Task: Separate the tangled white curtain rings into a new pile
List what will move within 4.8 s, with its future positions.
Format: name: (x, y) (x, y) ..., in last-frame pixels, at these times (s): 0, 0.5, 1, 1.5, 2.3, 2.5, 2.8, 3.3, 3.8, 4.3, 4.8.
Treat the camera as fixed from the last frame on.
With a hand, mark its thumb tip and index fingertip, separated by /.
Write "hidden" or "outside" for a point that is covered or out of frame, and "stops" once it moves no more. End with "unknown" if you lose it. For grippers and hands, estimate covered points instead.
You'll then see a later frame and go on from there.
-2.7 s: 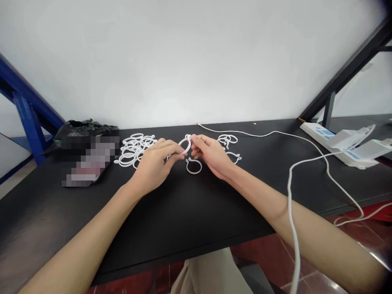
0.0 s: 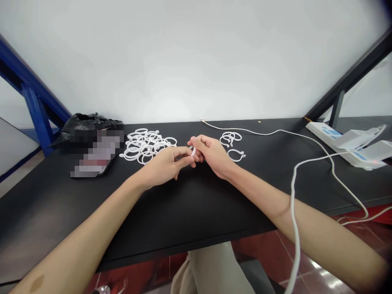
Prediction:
white curtain ring: (192, 152) (186, 146) (166, 148) hidden hidden hidden hidden hidden hidden hidden hidden
white curtain ring: (225, 141) (225, 141) (205, 143) (185, 145) (187, 149) (189, 146) (188, 145) (190, 148) (169, 137) hidden hidden
white curtain ring: (228, 136) (228, 136) (228, 136) (228, 136) (228, 136) (228, 136) (228, 136) (228, 136) (216, 136) (209, 136) (186, 146)
left hand: (196, 156)/(196, 166) (191, 151)/(188, 157) (173, 147)/(166, 151) (184, 151)/(186, 149) (188, 150)/(184, 153) (189, 150)/(188, 154) (188, 150)/(187, 153) (188, 153)/(187, 156) (174, 140)/(171, 144) (161, 140)/(156, 142) (188, 154)/(184, 159)
right hand: (190, 136)/(190, 146) (189, 138)/(190, 143) (219, 141)/(222, 139) (191, 147)/(185, 149) (189, 140)/(186, 144) (191, 138)/(188, 143) (192, 138)/(186, 142) (192, 139)/(188, 146) (197, 136)/(199, 133) (209, 139)/(204, 139) (191, 143)/(188, 139)

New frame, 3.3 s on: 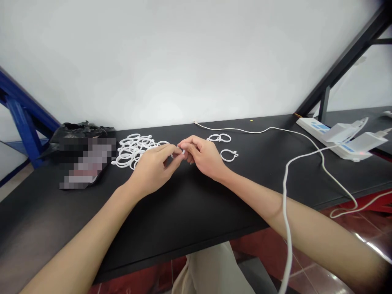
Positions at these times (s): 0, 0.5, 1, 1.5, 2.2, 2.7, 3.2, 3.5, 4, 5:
white curtain ring: (182, 151) (159, 141) hidden hidden hidden hidden hidden hidden hidden hidden
white curtain ring: (214, 138) (206, 138) (200, 137) (176, 149) (176, 147) hidden hidden hidden hidden hidden
white curtain ring: (225, 138) (225, 138) (225, 138) (225, 138) (225, 138) (200, 144) (177, 150) (181, 149) (181, 151) hidden
white curtain ring: (228, 155) (228, 155) (228, 155) (228, 155) (228, 155) (228, 155) (228, 155) (228, 155) (228, 155) (196, 148)
left hand: (180, 156)/(180, 158) (165, 144)/(163, 147) (152, 144)/(148, 147) (180, 157)/(177, 162) (178, 151)/(175, 158) (152, 142)/(157, 142) (182, 156)/(180, 151) (180, 153)/(180, 159) (181, 153)/(179, 162) (147, 140)/(152, 141)
right hand: (183, 142)/(180, 148) (189, 138)/(191, 135) (202, 140)/(196, 140) (182, 145)/(179, 142) (182, 140)/(177, 140) (213, 141)/(213, 140) (183, 139)/(181, 141) (184, 136)/(186, 145) (182, 140)/(183, 147) (194, 155)/(189, 154)

